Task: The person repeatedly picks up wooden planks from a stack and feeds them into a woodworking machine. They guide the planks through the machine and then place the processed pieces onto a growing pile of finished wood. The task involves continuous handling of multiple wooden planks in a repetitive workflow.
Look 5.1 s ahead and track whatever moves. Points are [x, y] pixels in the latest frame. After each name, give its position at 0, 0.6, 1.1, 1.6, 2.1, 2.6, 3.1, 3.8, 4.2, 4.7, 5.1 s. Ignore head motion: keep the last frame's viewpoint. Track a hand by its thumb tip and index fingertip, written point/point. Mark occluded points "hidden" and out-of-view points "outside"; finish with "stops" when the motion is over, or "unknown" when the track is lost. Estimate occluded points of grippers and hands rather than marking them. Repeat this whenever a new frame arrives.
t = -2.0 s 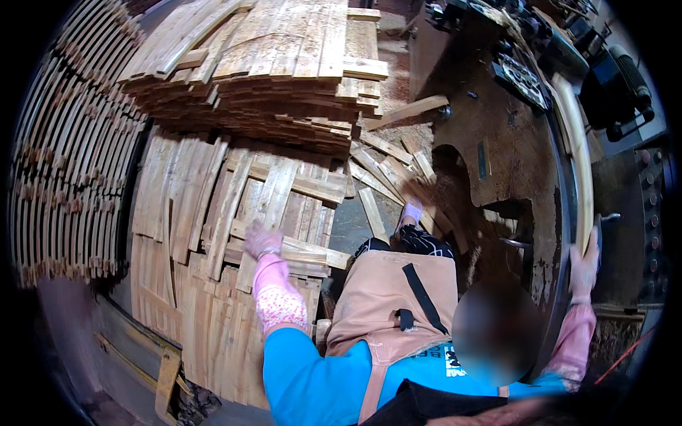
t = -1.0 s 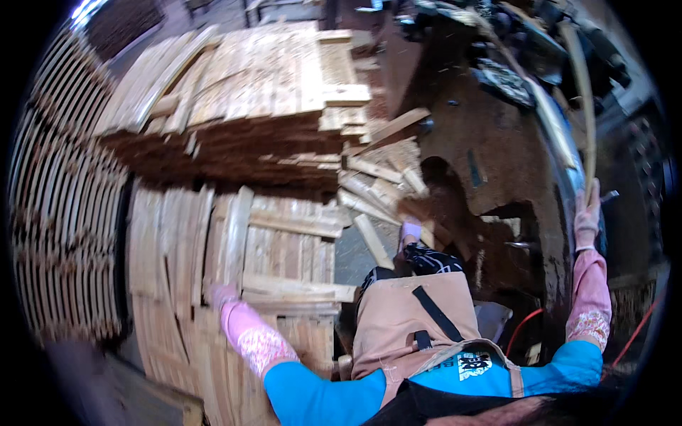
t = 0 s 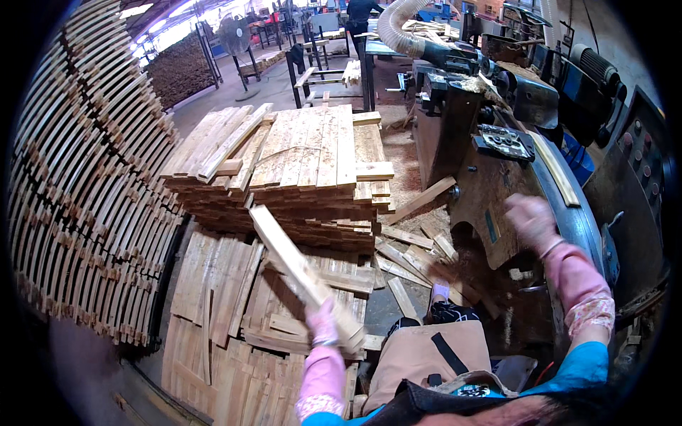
bunch of pale wooden planks: [304, 277] [571, 222] [583, 217] [571, 154] [579, 224] [559, 127] [586, 235] hidden hidden hidden hidden
flat pale wooden plank: [322, 333] [322, 333] [322, 333] [322, 333] [322, 333] [322, 333] [334, 322] [470, 184] [574, 222] hidden hidden
pair of narrow wooden planks: [290, 344] [290, 344] [290, 344] [290, 344] [290, 344] [290, 344] [290, 344] [290, 344] [300, 344] [320, 296] [520, 164]
left hand: [329, 299]/[321, 296] [584, 293]/[573, 273] [469, 297]/[462, 287] [375, 330]/[370, 325] [369, 347]/[363, 343] [359, 356]/[357, 361] [387, 320]/[387, 320] [474, 276]/[459, 259] [329, 333]/[305, 352] [357, 295]/[345, 297] [478, 236]/[468, 216]
right hand: [510, 216]/[508, 204] [577, 316]/[601, 281] [584, 291]/[603, 268] [574, 217]/[588, 198] [593, 279]/[610, 264] [577, 175]/[588, 166] [599, 283]/[605, 270] [516, 232]/[514, 223] [601, 264]/[604, 250] [510, 199]/[506, 179] [572, 264]/[581, 225]

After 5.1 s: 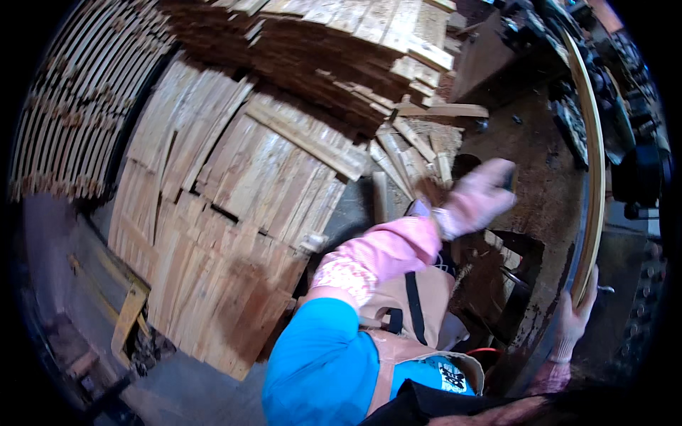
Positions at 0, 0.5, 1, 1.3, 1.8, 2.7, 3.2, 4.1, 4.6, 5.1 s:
pair of narrow wooden planks: [593, 170] [633, 191] [589, 227] [590, 226] [600, 190] hidden hidden hidden hidden hidden
narrow tan wooden plank: [305, 140] [298, 140] [289, 145] [283, 154] [325, 198] [631, 224] [603, 220] hidden hidden hidden
wide pale wooden plank: hidden hidden hidden hidden hidden hidden [267, 337] [315, 223] [586, 258] [618, 162]
left hand: [512, 198]/[509, 168] [355, 165]/[339, 159] [311, 191]/[290, 173] [299, 190]/[284, 173] [338, 255]/[332, 222] [313, 265]/[299, 247] [258, 349]/[272, 349] [362, 209]/[357, 195] [298, 242]/[297, 237] [242, 307]/[248, 305]
right hand: [567, 294]/[594, 269] [591, 261]/[609, 255] [564, 312]/[576, 302] [567, 303]/[576, 297] [487, 227]/[495, 200] [589, 259]/[601, 257] [594, 233]/[600, 226] [451, 277]/[438, 240] [552, 320]/[576, 307] [592, 203]/[605, 204]

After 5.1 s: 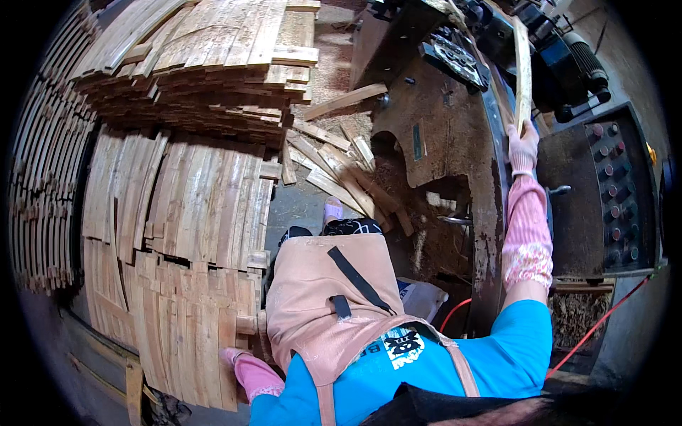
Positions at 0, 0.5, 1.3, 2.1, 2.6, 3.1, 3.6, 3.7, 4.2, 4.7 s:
wide pale wooden plank: [523, 77] [513, 137] [493, 81] hidden hidden hidden hidden hidden hidden hidden
tan wooden plank: [227, 357] [227, 359] [455, 109] [523, 90] [510, 136] [498, 118] hidden hidden hidden hidden
light wooden plank: [212, 354] [212, 354] [212, 354] [212, 353] [212, 353] [254, 243] [516, 169] [528, 176] [523, 89] [514, 134]
tan wooden plank: hidden hidden hidden hidden hidden [199, 354] [199, 354] [199, 354] [200, 350] [203, 329]
left hand: [218, 340]/[224, 337] [214, 345]/[221, 340] [322, 193]/[311, 176] [212, 333]/[220, 327] [209, 335]/[215, 324] [291, 226]/[291, 218] [270, 230]/[265, 222] [245, 258]/[246, 257] [201, 335]/[206, 338] [193, 313]/[199, 302]
right hand: [511, 125]/[528, 122] [524, 204]/[530, 196] [475, 223]/[497, 180] [514, 152]/[531, 141] [520, 191]/[524, 184] [396, 226]/[379, 180] [508, 259]/[531, 231] [514, 254]/[537, 232] [512, 148]/[529, 135] [521, 189]/[528, 180]

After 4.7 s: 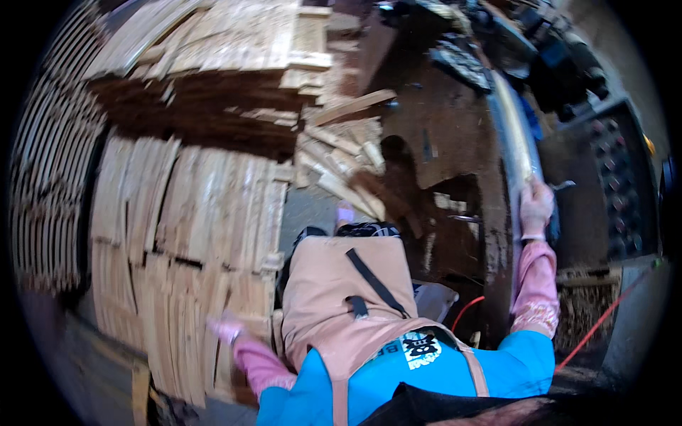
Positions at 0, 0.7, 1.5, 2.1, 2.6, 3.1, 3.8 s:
light wooden plank: [518, 133] [514, 91] hidden hidden hidden hidden hidden
tan wooden plank: [214, 332] [463, 95] [517, 74] hidden hidden hidden hidden
light wooden plank: [194, 349] [194, 349] [190, 350] [193, 342] [181, 282] [434, 152] [520, 111]
left hand: [203, 316]/[209, 306] [358, 178]/[350, 156] [200, 327]/[207, 331] [199, 317]/[202, 318] [315, 185]/[305, 175] [287, 232]/[281, 230] [220, 306]/[206, 331]
right hand: [526, 187]/[533, 178] [475, 211]/[499, 169] [521, 137]/[530, 131] [466, 199]/[473, 173] [395, 202]/[368, 169] [527, 257]/[537, 230] [528, 165]/[540, 156]

